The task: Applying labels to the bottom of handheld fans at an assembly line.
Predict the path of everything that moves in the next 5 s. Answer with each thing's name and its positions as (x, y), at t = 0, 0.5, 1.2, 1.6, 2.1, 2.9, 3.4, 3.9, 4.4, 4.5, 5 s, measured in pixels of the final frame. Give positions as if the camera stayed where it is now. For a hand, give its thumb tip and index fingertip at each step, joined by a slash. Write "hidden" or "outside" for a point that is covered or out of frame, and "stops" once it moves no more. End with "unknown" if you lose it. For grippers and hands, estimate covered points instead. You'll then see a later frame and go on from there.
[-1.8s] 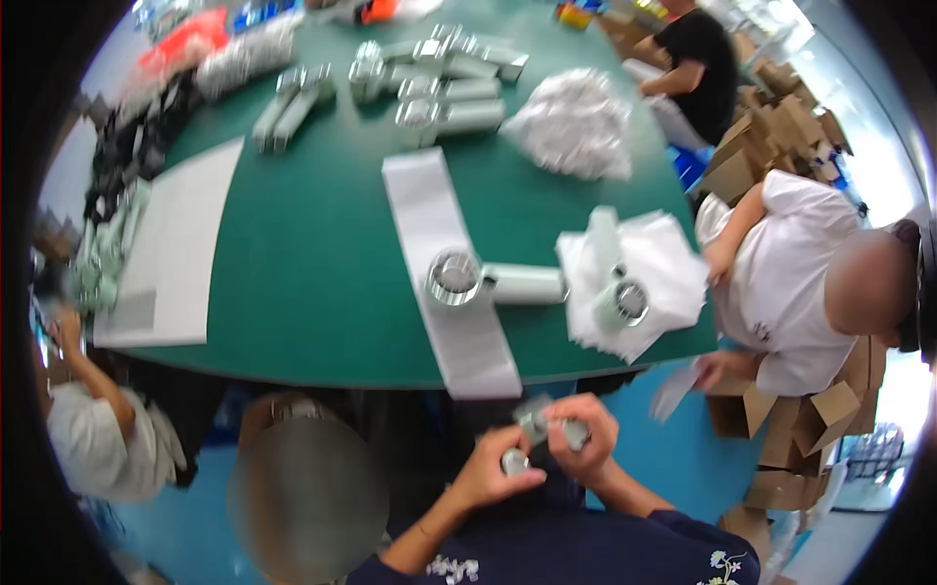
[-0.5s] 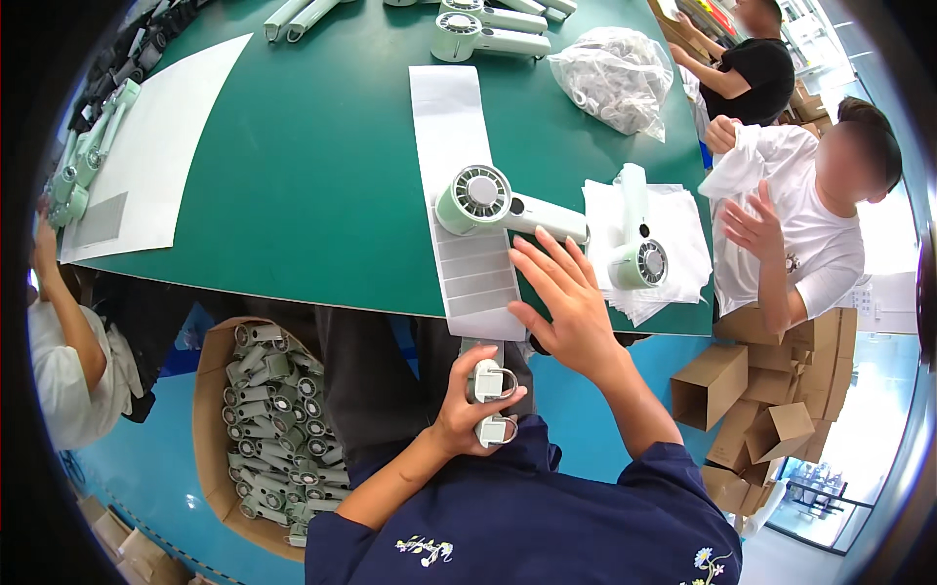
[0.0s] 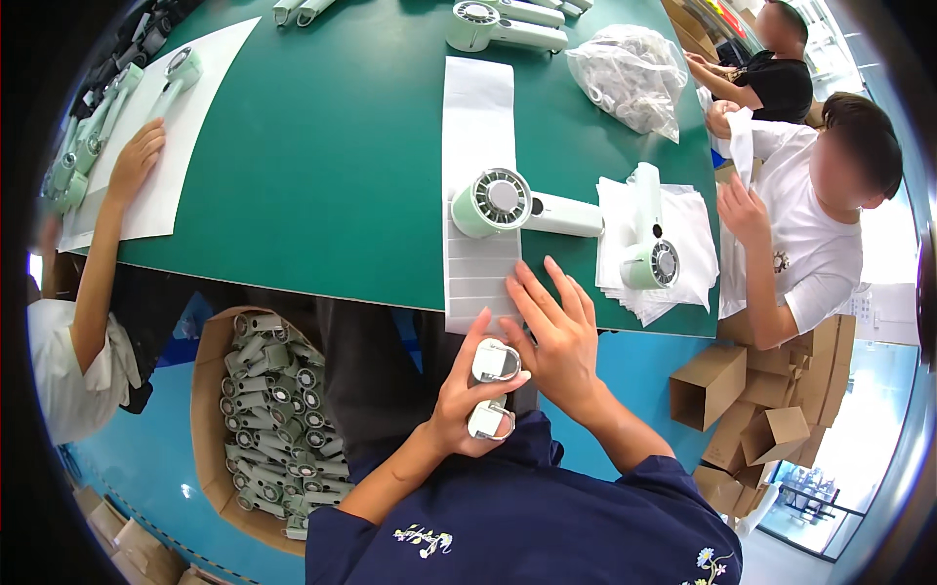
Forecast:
small label sticker: hidden hidden hidden hidden (508, 311) (559, 327) (523, 384) stops
left hand: (512, 415)/(526, 377) (509, 418)/(528, 377) (506, 416)/(526, 373) (503, 412)/(525, 368) (508, 407)/(524, 359) (516, 413)/(527, 368) (534, 426)/(543, 398) stops
right hand: (508, 321)/(513, 284) (509, 322)/(513, 293) (508, 328)/(513, 301) (510, 330)/(513, 310) (512, 322)/(517, 307) (561, 338)/(564, 328) (536, 392)/(533, 380) (544, 395)/(543, 379) (541, 392)/(536, 381) stops

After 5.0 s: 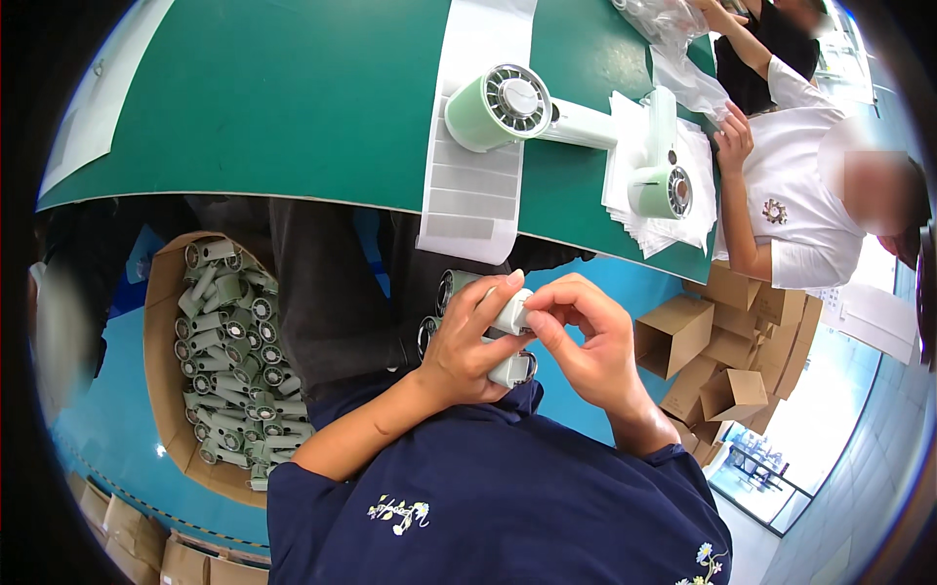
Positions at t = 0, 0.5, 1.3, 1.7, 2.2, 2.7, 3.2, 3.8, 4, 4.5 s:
small label sticker: (524, 312) (523, 310) (528, 298) (536, 346) (512, 375) (509, 372) (504, 368) (512, 371) (517, 367) (510, 369)
right hand: (532, 320)/(530, 306) (531, 319)/(531, 305) (532, 301)/(540, 279) (546, 350)/(550, 332) (521, 378)/(521, 369) (516, 374)/(517, 366) (509, 376)/(509, 366) (514, 378)/(520, 369) stops

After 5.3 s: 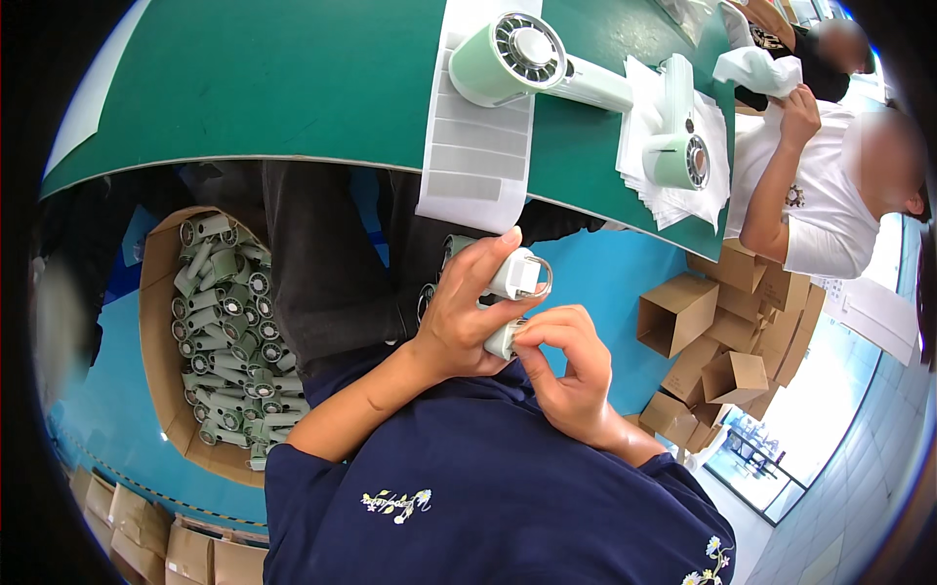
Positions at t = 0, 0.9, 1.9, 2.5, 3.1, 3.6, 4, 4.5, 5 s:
pair of mint handheld fans: (488, 297) (487, 290) outside outside hidden hidden hidden hidden hidden
pair of mint handheld fans: hidden hidden hidden hidden hidden hidden hidden (214, 320) (210, 341)
left hand: (523, 327)/(544, 288) (518, 323)/(535, 283) outside outside (212, 330)/(215, 331) (242, 330)/(225, 321) (217, 325)/(219, 316) (231, 332)/(226, 311) (240, 354)/(213, 342)
right hand: (514, 346)/(523, 340) (500, 377)/(520, 317) (568, 185)/(567, 176) (576, 181)/(571, 174) (615, 170)/(609, 155) (651, 178)/(646, 153) (672, 192)/(666, 166) (662, 187)/(656, 160) (657, 216)/(665, 188)

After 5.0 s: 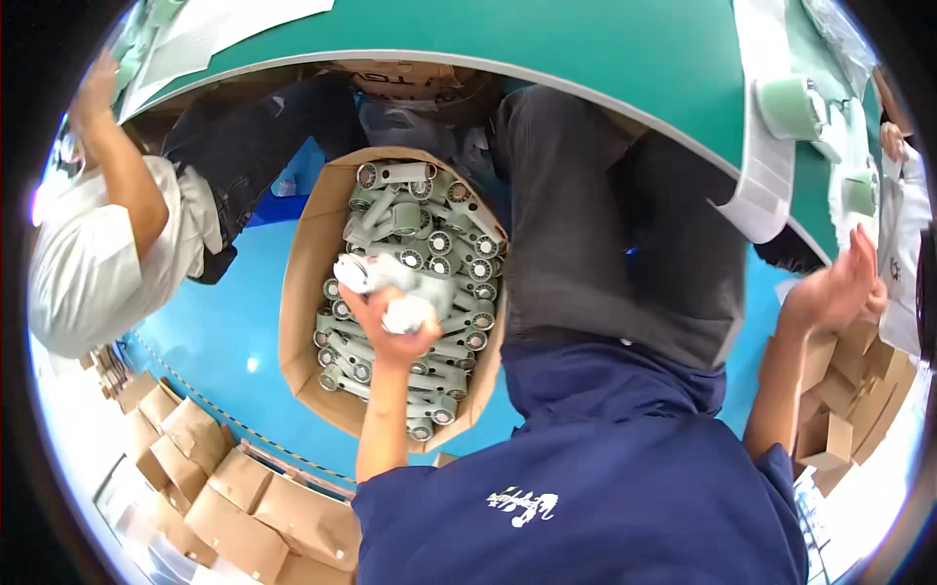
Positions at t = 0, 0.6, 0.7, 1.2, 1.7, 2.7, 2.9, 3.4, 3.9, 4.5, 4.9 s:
pair of mint handheld fans: (392, 290) (693, 338) (710, 335) (712, 332) (690, 300) (695, 272) (702, 279) (714, 308) stops
small label sticker: hidden hidden hidden hidden hidden (728, 214) (804, 245) (769, 305) (763, 294) stops
left hand: (426, 310)/(395, 291) (697, 378)/(713, 341) (697, 373)/(713, 338) (701, 376)/(724, 336) (696, 358)/(736, 304) (690, 330)/(738, 276) (700, 336)/(744, 284) (720, 343)/(738, 310) stops
right hand: (844, 254)/(853, 233) (718, 415)/(740, 368) (716, 386)/(745, 323) (739, 340)/(747, 296) (730, 224)/(749, 190) (731, 228)/(744, 219) (793, 256)/(806, 253) (774, 317)/(778, 303) (767, 305)/(771, 292) stops

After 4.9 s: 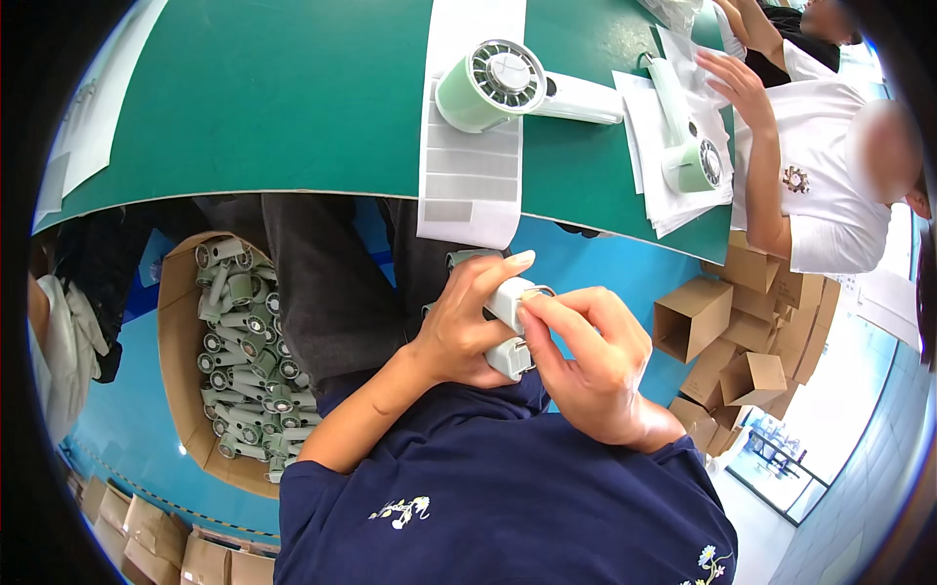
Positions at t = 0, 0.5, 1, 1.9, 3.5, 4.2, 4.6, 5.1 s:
pair of mint handheld fans: (495, 319) (498, 321) (493, 314) (489, 311) outside outside hidden hidden
small label sticker: (520, 301) (568, 301) (510, 376) (496, 357) hidden hidden hidden hidden
left hand: (523, 354)/(520, 320) (517, 358)/(527, 328) (524, 357)/(537, 311) (518, 353)/(530, 308) outside outside (177, 293)/(171, 289) (228, 290)/(238, 294)
right hand: (532, 314)/(533, 299) (559, 305)/(573, 287) (521, 380)/(519, 373) (509, 365)/(501, 354) (551, 192)/(553, 187) (560, 193)/(559, 191) (585, 186)/(584, 180) (626, 198)/(624, 185)

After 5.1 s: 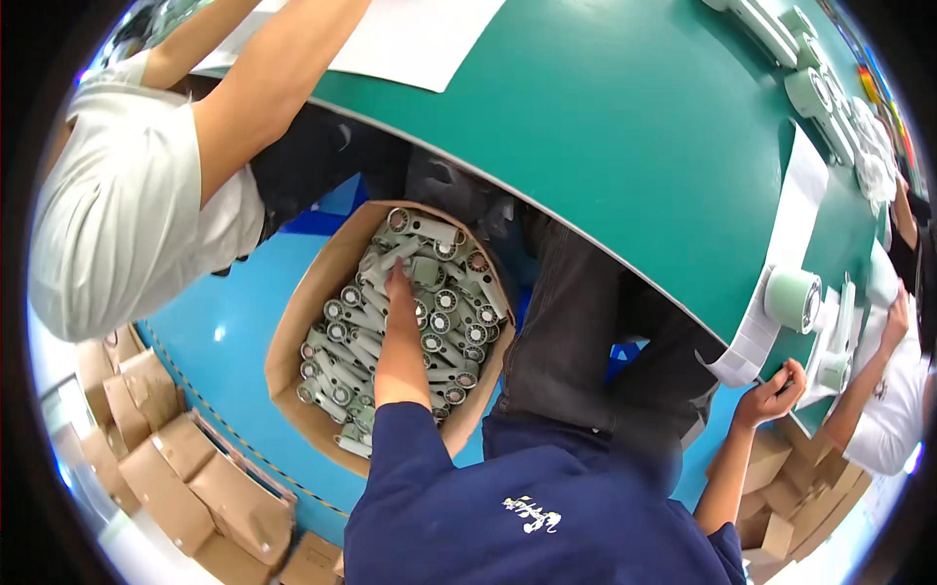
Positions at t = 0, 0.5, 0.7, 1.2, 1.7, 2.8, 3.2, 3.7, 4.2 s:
mint handheld fan: hidden (416, 267) (387, 279) (482, 394) (690, 430) (735, 414) (745, 417) (739, 406) (703, 409)
mint handheld fan: hidden hidden (355, 284) (494, 427) (621, 419) (678, 455) (680, 438) (674, 440) (666, 450)
left hand: (392, 258)/(395, 265) (395, 240)/(402, 250) (371, 261)/(378, 260) (512, 410)/(489, 348) (615, 428)/(619, 406) (689, 474)/(702, 452) (691, 465)/(694, 430) (693, 464)/(701, 439) (676, 456)/(698, 437)
right hand: (787, 370)/(790, 360) (787, 384)/(788, 372) (782, 381)/(785, 370) (536, 459)/(542, 412) (682, 489)/(720, 446) (721, 431)/(752, 399) (771, 442)/(740, 424) (741, 404)/(752, 365) (724, 420)/(729, 378)

